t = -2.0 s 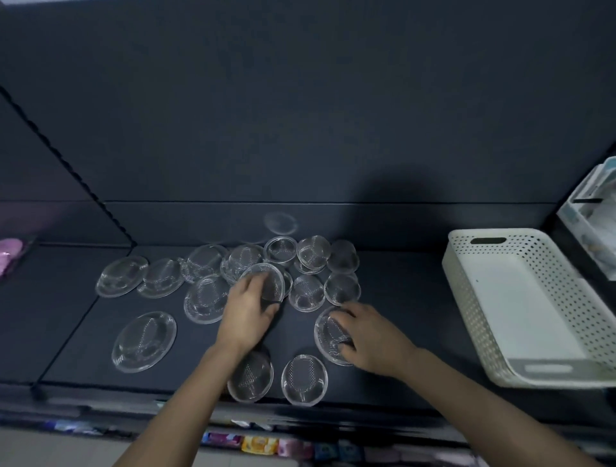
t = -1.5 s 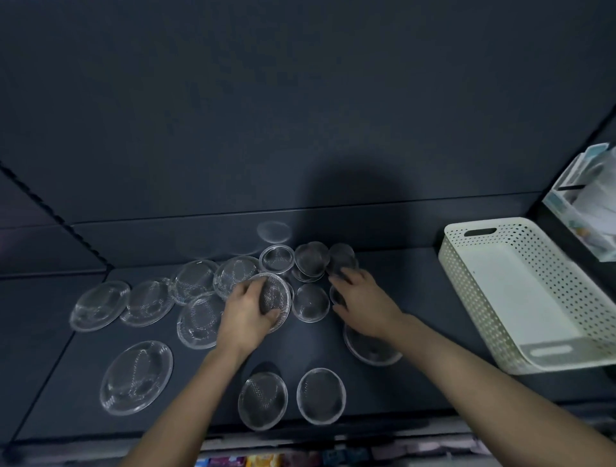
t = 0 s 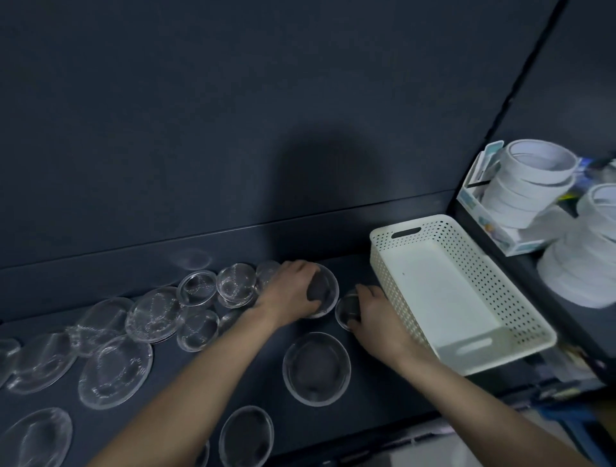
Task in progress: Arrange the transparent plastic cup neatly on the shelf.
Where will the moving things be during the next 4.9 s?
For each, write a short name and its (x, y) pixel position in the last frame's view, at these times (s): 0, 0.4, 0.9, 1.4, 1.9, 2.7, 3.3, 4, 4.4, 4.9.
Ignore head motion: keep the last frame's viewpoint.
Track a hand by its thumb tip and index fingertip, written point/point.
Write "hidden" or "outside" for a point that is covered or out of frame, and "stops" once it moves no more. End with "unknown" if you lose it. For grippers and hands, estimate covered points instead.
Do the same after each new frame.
wide clear plastic bowl: (317, 369) (317, 369) (319, 365) (315, 361) (318, 358) (354, 330) stops
wide clear plastic bowl: (315, 290) (322, 281) (331, 281) stops
small clear plastic cup: (352, 311) (355, 313) (354, 312) (276, 330) (210, 373) (202, 386) stops
left hand: (318, 298)/(317, 267) (319, 291)/(318, 276) (308, 375)/(314, 331) (279, 365)/(272, 299) (222, 397)/(209, 354) (273, 303)/(264, 272) (268, 313)/(260, 282) (210, 334)/(188, 296) (175, 348)/(160, 312) (137, 356)/(125, 325)
right hand: (349, 316)/(357, 278) (355, 322)/(366, 285) (351, 323)/(361, 290) (271, 354)/(268, 312) (299, 359)/(293, 331) (311, 306)/(312, 274) (323, 306)/(321, 273) (248, 343)/(252, 273) (205, 344)/(214, 283) (183, 333)/(198, 290)

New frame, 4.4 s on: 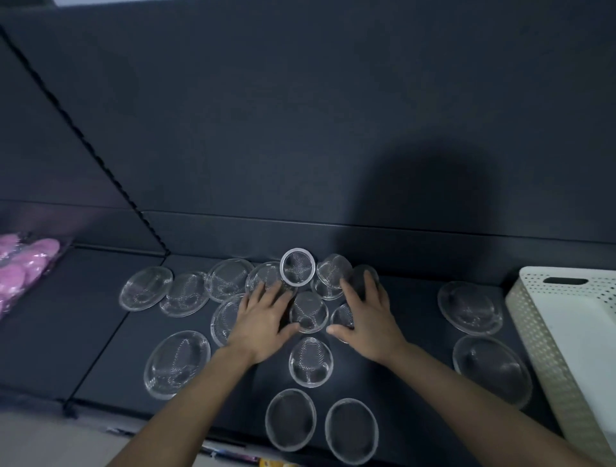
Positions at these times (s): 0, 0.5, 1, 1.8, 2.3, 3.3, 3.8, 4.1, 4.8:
wide clear plastic bowl: (177, 364) (177, 364) (177, 370) (189, 338) (274, 310) (357, 326) (412, 360) (419, 359) (417, 357)
wide clear plastic bowl: (234, 321) (234, 321) (233, 322) (247, 322) (359, 283) (402, 299) stops
left hand: (298, 320)/(291, 284) (268, 316)/(261, 285) (203, 370)/(188, 318) (195, 350)/(192, 307) (276, 324)/(269, 278) (366, 341)/(358, 293) (424, 379)/(424, 329) (431, 379)/(430, 329) (352, 368)/(349, 347)
right hand: (326, 326)/(343, 274) (309, 310)/(326, 275) (234, 331)/(231, 302) (225, 340)/(229, 291) (347, 301)/(363, 266) (406, 312)/(413, 279) (457, 340)/(460, 331) (467, 357)/(462, 346) (366, 413)/(358, 366)

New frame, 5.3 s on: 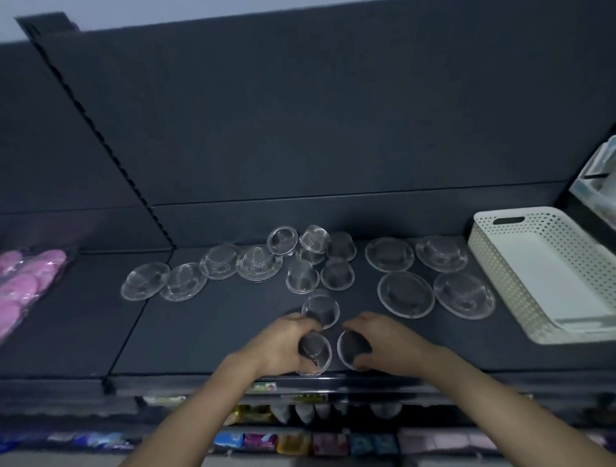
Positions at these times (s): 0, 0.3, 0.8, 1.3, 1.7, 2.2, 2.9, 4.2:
small clear plastic cup: (321, 310) (321, 310) (321, 310) (321, 310) (321, 310) (321, 310) (326, 317) (219, 307)
small clear plastic cup: (311, 352) (293, 349) (216, 348) (164, 352) (150, 354) stops
small clear plastic cup: (356, 349) (334, 345) (265, 342) (221, 343) (199, 353) stops
small clear plastic cup: (302, 277) (302, 277) (302, 277) (302, 277) (302, 277) (302, 277) (304, 278) (176, 307)
left hand: (317, 366)/(324, 326) (296, 356)/(305, 322) (222, 352)/(220, 316) (163, 361)/(165, 323) (145, 368)/(152, 325) (185, 338)/(196, 306) (297, 283)/(298, 251) (168, 310)/(173, 280)
right hand: (355, 362)/(344, 331) (327, 350)/(320, 315) (251, 347)/(253, 309) (209, 353)/(210, 314) (182, 365)/(191, 326) (241, 323)/(248, 296) (315, 324)/(317, 288) (204, 312)/(216, 289)

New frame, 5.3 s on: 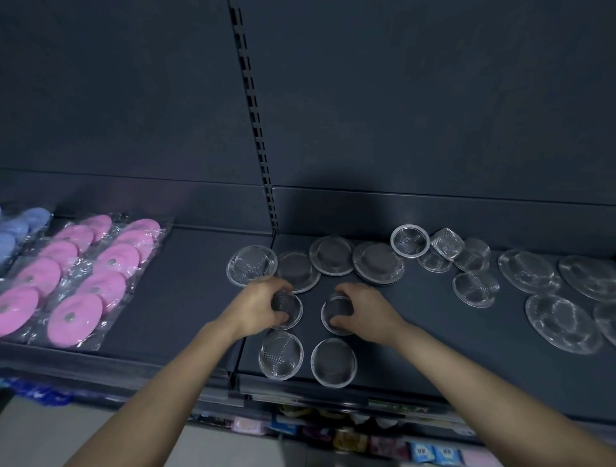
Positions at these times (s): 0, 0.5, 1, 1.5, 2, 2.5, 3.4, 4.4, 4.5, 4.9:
wide clear plastic bowl: (607, 323) (607, 323) (607, 323) (607, 323) (607, 323) (607, 323) (607, 323) (607, 323) (607, 323) outside
wide clear plastic bowl: (252, 266) (253, 264) (254, 266) (249, 251) (270, 246) (356, 267) (557, 357) (614, 379) stops
wide clear plastic bowl: (296, 272) (296, 272) (291, 271) (289, 259) (323, 240) (411, 276) outside outside outside outside
left hand: (287, 316)/(291, 285) (273, 274)/(265, 258) (264, 271)/(247, 244) (255, 255)/(237, 234) (275, 251)/(258, 226) (363, 279)/(354, 242) (558, 371)/(557, 324) outside/(603, 342) outside/(592, 334) (595, 325)/(568, 286)
right hand: (330, 319)/(335, 288) (322, 287)/(331, 265) (291, 280)/(293, 250) (285, 264)/(296, 235) (316, 239)/(328, 233) (398, 280)/(413, 263) (599, 384)/(604, 338) outside outside outside

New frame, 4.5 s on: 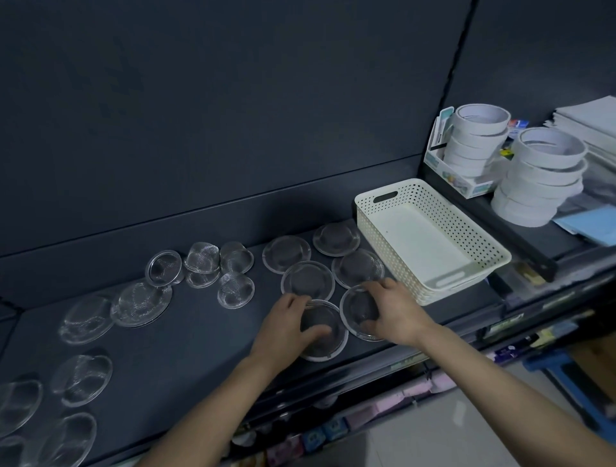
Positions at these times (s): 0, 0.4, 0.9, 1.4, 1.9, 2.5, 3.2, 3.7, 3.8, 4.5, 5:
wide clear plastic bowl: (366, 312) (375, 314) (375, 314) (375, 314) (375, 314) (375, 314) (375, 314) (373, 323) (373, 322) (368, 312) (369, 314)
left hand: (327, 325)/(312, 296) (319, 285)/(301, 259) (313, 292)/(297, 265) (311, 292)/(294, 264) (318, 268)/(315, 249) (307, 261)/(321, 257) (320, 299)/(312, 277) (330, 353)/(328, 310) (327, 350)/(327, 308) (327, 339)/(317, 298) (310, 329)/(296, 294)
right hand: (358, 322)/(361, 281) (346, 271)/(360, 248) (344, 284)/(349, 261) (351, 282)/(350, 255) (347, 286)/(344, 254) (349, 281)/(346, 253) (347, 292)/(350, 262) (363, 330)/(360, 308) (365, 331)/(360, 309) (360, 320)/(356, 289) (342, 311)/(343, 280)

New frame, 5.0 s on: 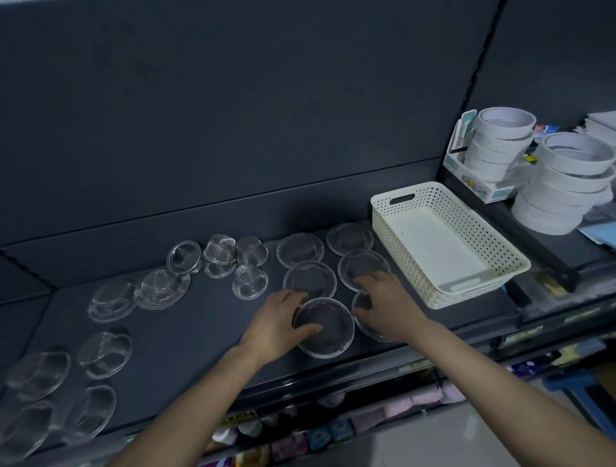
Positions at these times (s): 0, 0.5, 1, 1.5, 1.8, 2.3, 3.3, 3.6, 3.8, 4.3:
wide clear plastic bowl: (113, 300) (113, 300) (113, 300) (115, 297) (109, 299) (96, 282) (167, 282) (217, 286) (243, 292) (275, 333)
wide clear plastic bowl: (162, 288) (162, 288) (162, 288) (162, 288) (160, 288) (167, 302) (231, 282) (283, 288) (314, 290) (317, 292)
wide clear plastic bowl: hidden hidden hidden (165, 291) (163, 292) (165, 305) stops
small clear plastic cup: (249, 282) (249, 282) (244, 291) (245, 294) stops
left hand: (320, 323)/(308, 289) (221, 304)/(219, 283) (151, 296)/(146, 274) (130, 290)/(114, 283) (118, 307)/(113, 285) (101, 288)/(90, 270) (175, 290)/(163, 265) (222, 298)/(212, 266) (248, 304)/(237, 270) (275, 346)/(280, 301)
right hand: (353, 308)/(355, 279) (268, 306)/(270, 274) (236, 299)/(234, 271) (208, 295)/(214, 278) (163, 298)/(165, 285) (151, 311)/(160, 279) (214, 290)/(230, 261) (269, 295)/(284, 264) (302, 298)/(316, 268) (308, 302)/(321, 271)

